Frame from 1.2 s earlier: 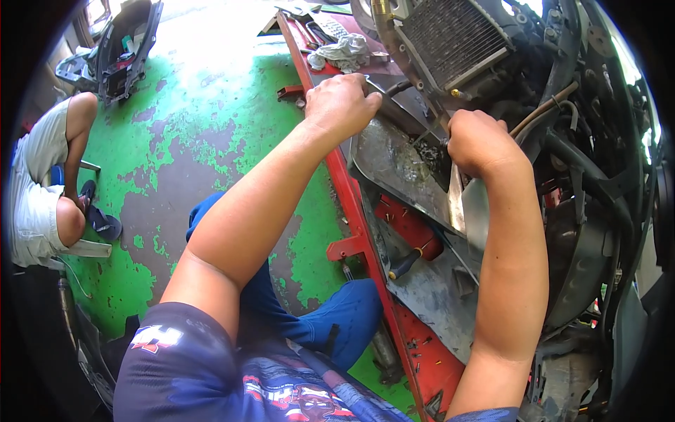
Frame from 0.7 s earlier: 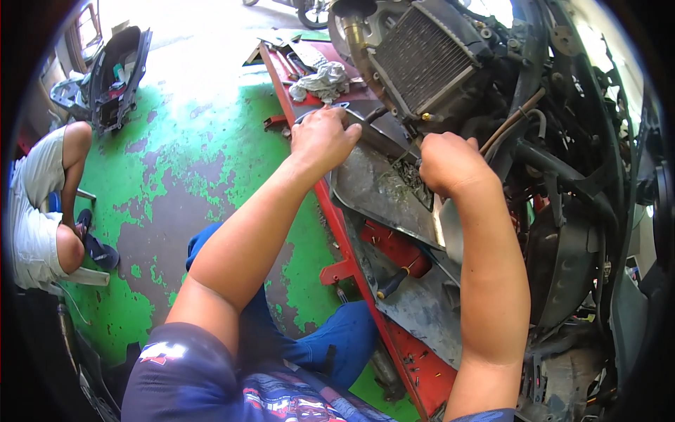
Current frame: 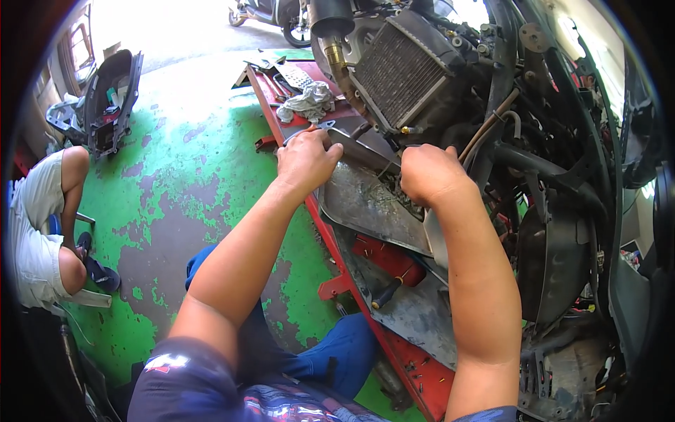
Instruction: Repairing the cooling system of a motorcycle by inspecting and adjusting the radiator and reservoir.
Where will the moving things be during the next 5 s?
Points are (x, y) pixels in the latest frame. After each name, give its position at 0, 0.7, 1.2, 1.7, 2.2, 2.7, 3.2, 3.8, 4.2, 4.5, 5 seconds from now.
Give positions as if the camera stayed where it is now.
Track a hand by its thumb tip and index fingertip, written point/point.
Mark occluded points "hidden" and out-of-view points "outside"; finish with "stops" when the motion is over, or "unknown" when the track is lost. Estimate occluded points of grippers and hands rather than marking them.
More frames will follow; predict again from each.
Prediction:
blue-handled long screwdriver: (434, 279) (434, 279) (434, 279) (434, 279) (434, 279) (434, 279) (434, 279) (434, 279) (434, 279) (428, 270) (419, 293)
left hand: (339, 148)/(323, 146) (338, 147)/(323, 145) (333, 167)/(314, 159) (333, 164)/(316, 157) (333, 163)/(316, 168) (332, 158)/(314, 155) (331, 154)/(316, 151) (334, 155)/(317, 149) (325, 139)/(302, 125) (333, 135)/(306, 124) (311, 93)/(291, 88)
right hand: (420, 181)/(415, 176) (420, 178)/(416, 176) (422, 172)/(419, 172) (424, 172)/(421, 171) (424, 171)/(421, 171) (423, 170)/(419, 169) (420, 166)/(418, 157) (419, 162)/(412, 148) (422, 309)/(416, 292) (425, 296)/(435, 270) (428, 314)/(426, 296)

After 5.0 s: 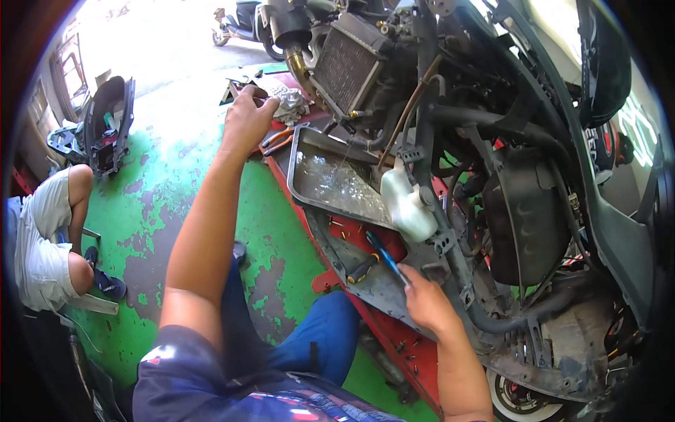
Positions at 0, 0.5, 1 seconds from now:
blue-handled long screwdriver: (397, 269) (419, 275) (345, 271)
left hand: (275, 99)/(260, 97) (261, 89)/(260, 88) (181, 87)/(180, 93)
right hand: (409, 290)/(406, 274) (441, 298)/(427, 283) (365, 307)/(371, 300)

